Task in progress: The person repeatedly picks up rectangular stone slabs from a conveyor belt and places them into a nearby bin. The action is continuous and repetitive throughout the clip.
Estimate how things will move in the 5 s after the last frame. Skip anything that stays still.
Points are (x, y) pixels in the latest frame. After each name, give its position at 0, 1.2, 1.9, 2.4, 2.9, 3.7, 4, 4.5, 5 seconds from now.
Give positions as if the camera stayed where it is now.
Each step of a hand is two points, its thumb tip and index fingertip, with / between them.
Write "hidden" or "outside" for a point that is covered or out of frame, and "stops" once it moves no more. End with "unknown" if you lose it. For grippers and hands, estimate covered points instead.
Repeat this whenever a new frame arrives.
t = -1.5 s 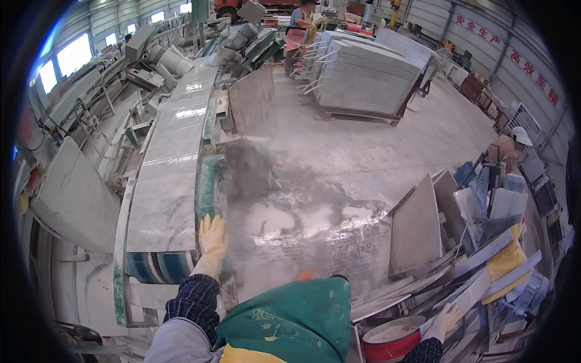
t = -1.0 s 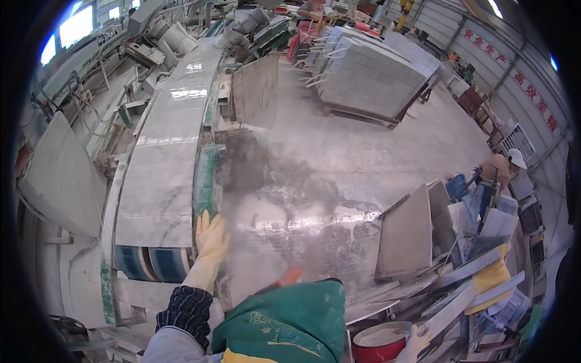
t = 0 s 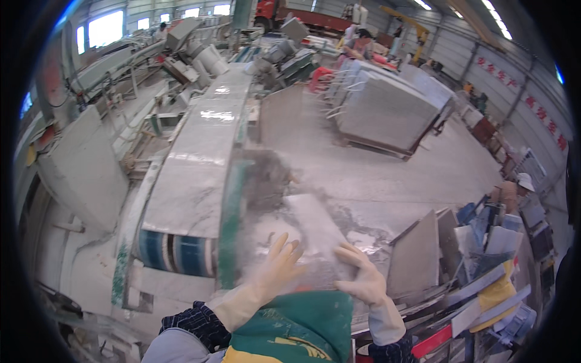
white marble strip: (320, 231) (176, 249) (176, 246) (176, 244) (175, 242) (178, 238) (181, 229) stops
left hand: (285, 247)/(293, 241) (161, 243)/(165, 248) (160, 240)/(162, 245) (159, 239)/(164, 245) (161, 236)/(164, 244) (159, 243)/(167, 247) (147, 237)/(155, 244) (252, 247)/(254, 231) (250, 250)/(252, 243)
right hand: (337, 284)/(339, 248) (414, 303)/(419, 297) (411, 303)/(416, 297) (414, 310)/(419, 305) (422, 309)/(427, 303) (424, 310)/(430, 305) (441, 324)/(450, 322) (432, 331)/(442, 329) (429, 334)/(438, 332)

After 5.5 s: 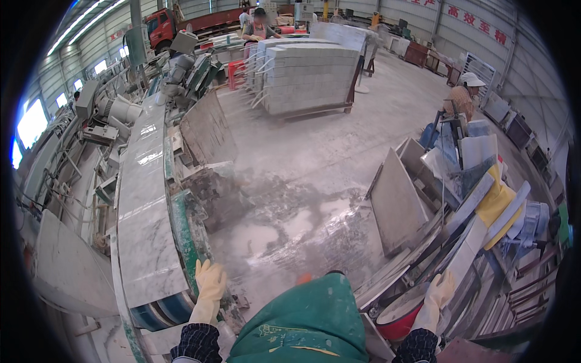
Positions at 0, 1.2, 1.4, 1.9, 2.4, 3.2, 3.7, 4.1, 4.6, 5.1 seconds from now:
white marble strip: (457, 267) (411, 228) (282, 242) (168, 311) (171, 309) (167, 303) (162, 300) (160, 300) (160, 295) (159, 287)
left hand: (224, 274)/(223, 268) (237, 257)/(237, 250) (247, 257)/(256, 247) (156, 312)/(164, 315) (171, 312)/(171, 316) (154, 304)/(158, 311) (171, 320)/(151, 310) (169, 305)/(157, 282) (171, 296)/(154, 278) (166, 265)/(150, 255)
right hand: (439, 276)/(448, 271) (402, 254)/(417, 235) (310, 269)/(312, 238) (324, 255)/(319, 240) (415, 243)/(416, 235) (423, 253)/(424, 247) (460, 255)/(467, 252) (454, 262)/(464, 260) (445, 271)/(456, 266) (441, 274)/(452, 269)

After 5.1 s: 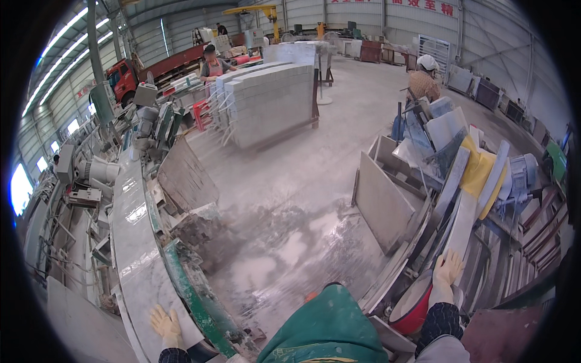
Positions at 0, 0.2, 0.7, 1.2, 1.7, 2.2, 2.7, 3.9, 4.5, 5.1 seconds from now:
white marble strip: (456, 247) (456, 247) (456, 247) (456, 247) (456, 247) (452, 260) (456, 258) (190, 357) (184, 354) (182, 352)
right hand: (441, 257)/(451, 250) (441, 259)/(451, 251) (436, 268)/(450, 255) (433, 274)/(447, 260) (430, 278)/(444, 264) (432, 269)/(457, 258) (468, 238)/(462, 241) (441, 243)/(447, 229) (439, 255)/(445, 241) (442, 252)/(450, 240)

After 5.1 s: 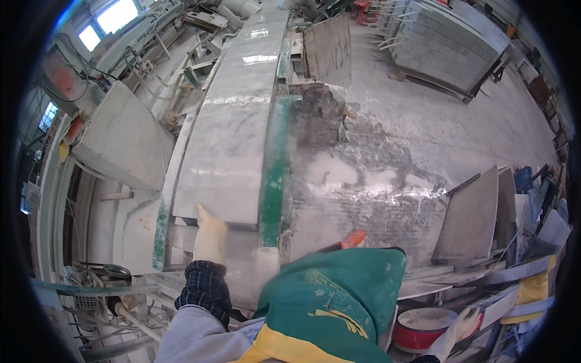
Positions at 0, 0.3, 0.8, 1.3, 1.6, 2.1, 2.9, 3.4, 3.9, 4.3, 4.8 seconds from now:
white marble strip: (216, 205) (216, 204) (216, 198) (218, 200) (219, 200) (218, 197) (218, 186) stops
left hand: (223, 221)/(218, 216) (223, 224)/(218, 217) (210, 206)/(202, 199) (215, 219)/(194, 198) (216, 199)/(220, 177) (216, 208)/(222, 174) (224, 205)/(221, 170) (243, 170)/(231, 155) (241, 164)/(230, 149) stops
right hand: (468, 309)/(480, 308) (481, 309)/(488, 311) (475, 312)/(481, 313) (474, 314)/(481, 314) (483, 312)/(487, 313) (477, 313)/(483, 313) (463, 311)/(473, 311) (459, 312)/(470, 313) (451, 316)/(467, 316) (448, 318)/(465, 318) (443, 321)/(461, 321)

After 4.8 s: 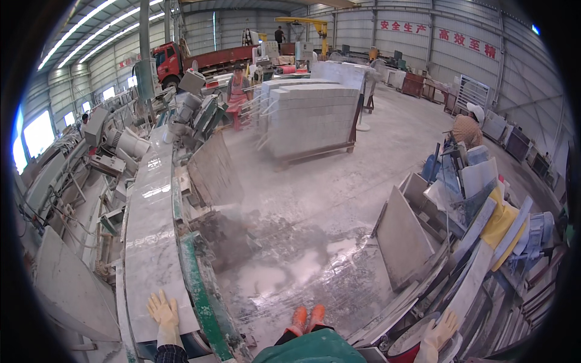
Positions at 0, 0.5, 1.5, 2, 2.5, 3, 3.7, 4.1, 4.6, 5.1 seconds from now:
white marble strip: (458, 304) (458, 305) (281, 282) (175, 362) outside hidden hidden hidden hidden hidden
left hand: (173, 301)/(160, 291) (174, 300)/(161, 290) (236, 297)/(251, 287) outside/(179, 359) outside (181, 349)/(185, 351) (228, 301)/(222, 291) (216, 298)/(205, 285) stops
right hand: (433, 323)/(450, 310) (435, 322)/(456, 309) (315, 290)/(307, 262) (302, 306)/(293, 289) (426, 283)/(426, 275) (456, 279)/(465, 274) (449, 287)/(457, 283) (455, 286)/(461, 284) (456, 288)/(463, 286) (453, 292)/(461, 287)

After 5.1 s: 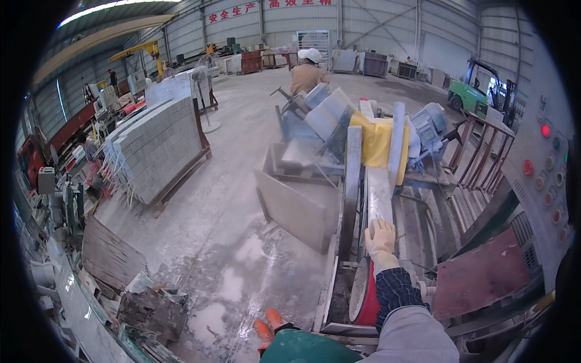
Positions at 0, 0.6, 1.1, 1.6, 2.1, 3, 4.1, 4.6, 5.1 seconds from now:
white marble strip: (379, 214) (379, 214) (379, 214) (379, 214) (381, 239) (353, 222) outside outside outside
left hand: outside outside outside outside outside (169, 358)/(165, 353) outside outside outside
right hand: (368, 230)/(375, 221) (367, 234)/(373, 226) (368, 239)/(374, 230) (367, 245)/(373, 235) (367, 251)/(372, 242) (353, 230)/(362, 210) (284, 280)/(274, 267) (313, 275)/(308, 265) (324, 260)/(320, 251)

